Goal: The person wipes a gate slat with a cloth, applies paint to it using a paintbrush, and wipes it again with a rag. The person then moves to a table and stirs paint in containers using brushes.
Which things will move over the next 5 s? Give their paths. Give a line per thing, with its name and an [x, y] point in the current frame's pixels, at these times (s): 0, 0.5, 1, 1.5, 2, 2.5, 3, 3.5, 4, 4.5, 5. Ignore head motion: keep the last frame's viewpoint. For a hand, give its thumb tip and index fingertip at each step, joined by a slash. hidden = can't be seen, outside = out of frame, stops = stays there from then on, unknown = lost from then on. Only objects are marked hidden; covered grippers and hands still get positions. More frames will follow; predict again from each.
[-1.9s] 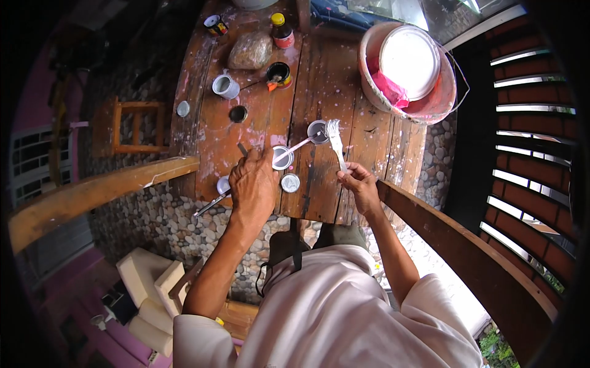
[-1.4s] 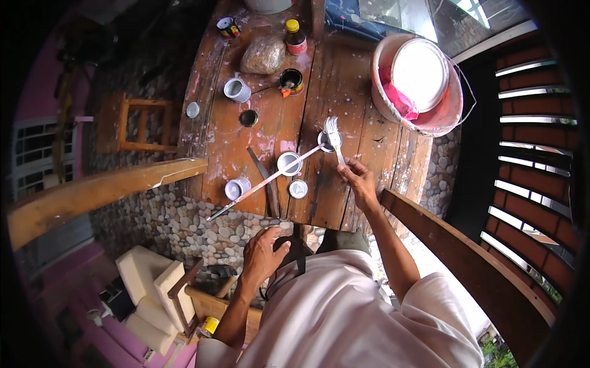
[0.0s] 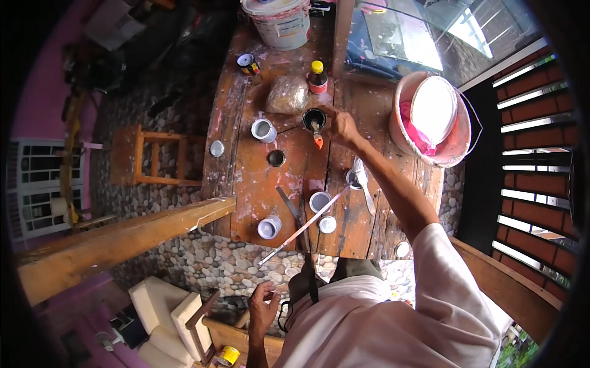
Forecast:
small can of black paint: [314, 120] [353, 227] [350, 305] [368, 306] [375, 297] [373, 290] [373, 282] [372, 274] [367, 251] stops
orange-tipped paintbrush with black bristles: [317, 134] [353, 256] [346, 326] [379, 339] [409, 322] [403, 324] [406, 321] [408, 316] [391, 281] [390, 280] [387, 285]
left hand: [278, 293]/[272, 284] [326, 284]/[320, 264] [339, 304]/[346, 285] [360, 305]/[365, 291] [368, 295]/[373, 281] [365, 290]/[371, 273] [366, 284]/[370, 265] [369, 278]/[370, 259] [366, 254]/[367, 238] stops
right hand: [324, 131]/[320, 110] [355, 241]/[360, 206] [350, 312]/[359, 288] [366, 334]/[375, 328] [411, 309]/[404, 306] [407, 311]/[401, 308] [410, 306]/[405, 304] [414, 301]/[407, 299] [396, 277]/[393, 274] [396, 275]/[392, 275] [387, 284]/[391, 279]

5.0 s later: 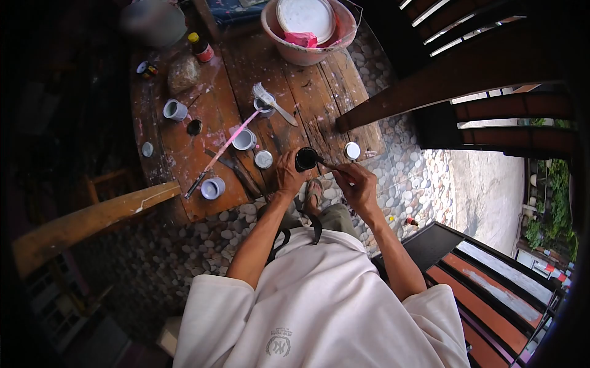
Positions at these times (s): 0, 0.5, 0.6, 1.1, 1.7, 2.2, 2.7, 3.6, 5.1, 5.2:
white flat paintbrush: [274, 104] [274, 104] [274, 104] [274, 104] [280, 104] [288, 144] [168, 77] [183, 71] stops
long thin pink paintbrush: [221, 151] [221, 151] [221, 151] [221, 151] [221, 151] [221, 151] [221, 151] [221, 151] [218, 143] [212, 138]
orange-tipped paintbrush with black bristles: [331, 167] [328, 174] [327, 174] [343, 168] [344, 170] [349, 168] [340, 163] [335, 172] [332, 144] [329, 140]
left hand: [309, 168]/[300, 149] [309, 170]/[300, 148] [308, 170]/[299, 148] [282, 128]/[279, 126] [294, 125]/[292, 125] [290, 179]/[289, 174] [165, 121]/[171, 111] [186, 84]/[185, 83] [223, 145]/[218, 139] [218, 138]/[215, 132]
right hand: [338, 172]/[340, 167] [336, 188]/[335, 180] [335, 186]/[334, 178] [359, 170]/[354, 172] [360, 173]/[355, 173] [372, 174]/[366, 174] [364, 170]/[358, 169] [359, 183]/[354, 183] [351, 149]/[347, 148] [348, 144]/[344, 143]

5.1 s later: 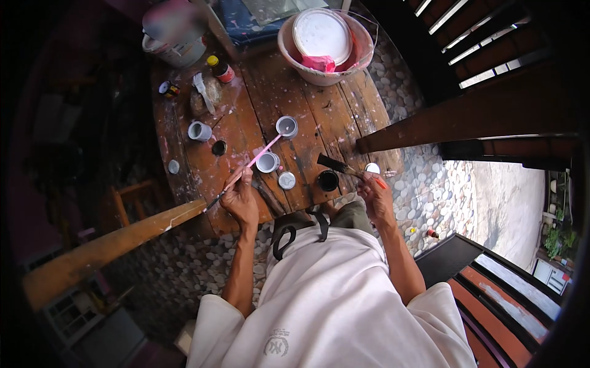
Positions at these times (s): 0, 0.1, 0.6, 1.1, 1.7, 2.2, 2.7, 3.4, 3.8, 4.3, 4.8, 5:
long thin pink paintbrush: [242, 171] [237, 167] [218, 151] [192, 130] [195, 125] [199, 136] [196, 141] [198, 145] [200, 138] [192, 139] [182, 156] [190, 159]
orange-tipped paintbrush with black bristles: [350, 170] [348, 167] [318, 129] [296, 118] [286, 123] [281, 126] [282, 121] [287, 116] [279, 119] [280, 122] [286, 117] [288, 115]
left hand: [247, 174]/[242, 168] [242, 168]/[239, 162] [226, 151]/[221, 145] [194, 131]/[192, 125] [190, 127]/[189, 123] [194, 137]/[194, 133] [189, 143]/[190, 138] [192, 147]/[192, 144] [195, 140]/[194, 137] [180, 146]/[180, 143] [174, 163]/[173, 159] [179, 169]/[179, 164]
right hand: [369, 175]/[366, 174] [366, 171]/[362, 169] [326, 125]/[324, 127] [294, 112]/[300, 113] [285, 121]/[289, 120] [285, 131]/[285, 127] [281, 120]/[285, 119] [286, 112]/[291, 115] [276, 118]/[281, 117] [279, 126]/[281, 125] [283, 115]/[290, 118] [285, 111]/[291, 115]

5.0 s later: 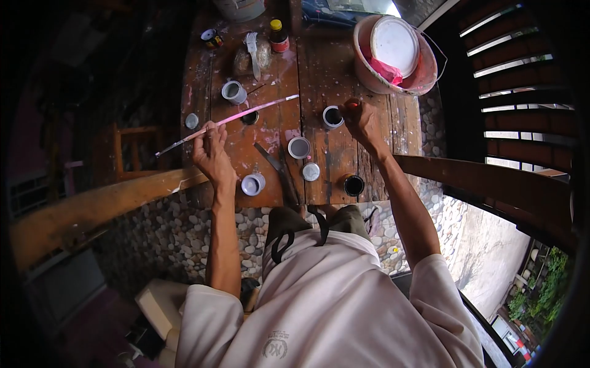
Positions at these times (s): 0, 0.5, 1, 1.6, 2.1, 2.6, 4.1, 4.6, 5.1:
long thin pink paintbrush: [226, 121] [260, 158] [267, 190] [253, 184] [256, 182] [260, 176] stops
orange-tipped paintbrush with black bristles: [344, 111] [348, 111] [348, 111] [346, 111] [344, 112] [342, 110] [342, 111] [358, 124] [324, 216]
small white cup of gray paint: [333, 117] [333, 117] [333, 117] [333, 117] [333, 117] [333, 117] [334, 117] [344, 128] [309, 198]
left hand: [211, 128]/[211, 123] [236, 161]/[238, 157] [232, 206]/[236, 201] [230, 211]/[233, 208] [234, 206]/[237, 203] [237, 199]/[240, 196] [343, 122]/[325, 117] [354, 137]/[333, 124] [319, 202]/[295, 186]
right hand: [343, 106]/[346, 112] [349, 104]/[352, 108] [350, 105]/[351, 109] [347, 106]/[349, 109] [342, 106]/[348, 111] [340, 104]/[346, 108] [340, 108]/[344, 111] [358, 123]/[359, 124] [328, 225]/[324, 216]

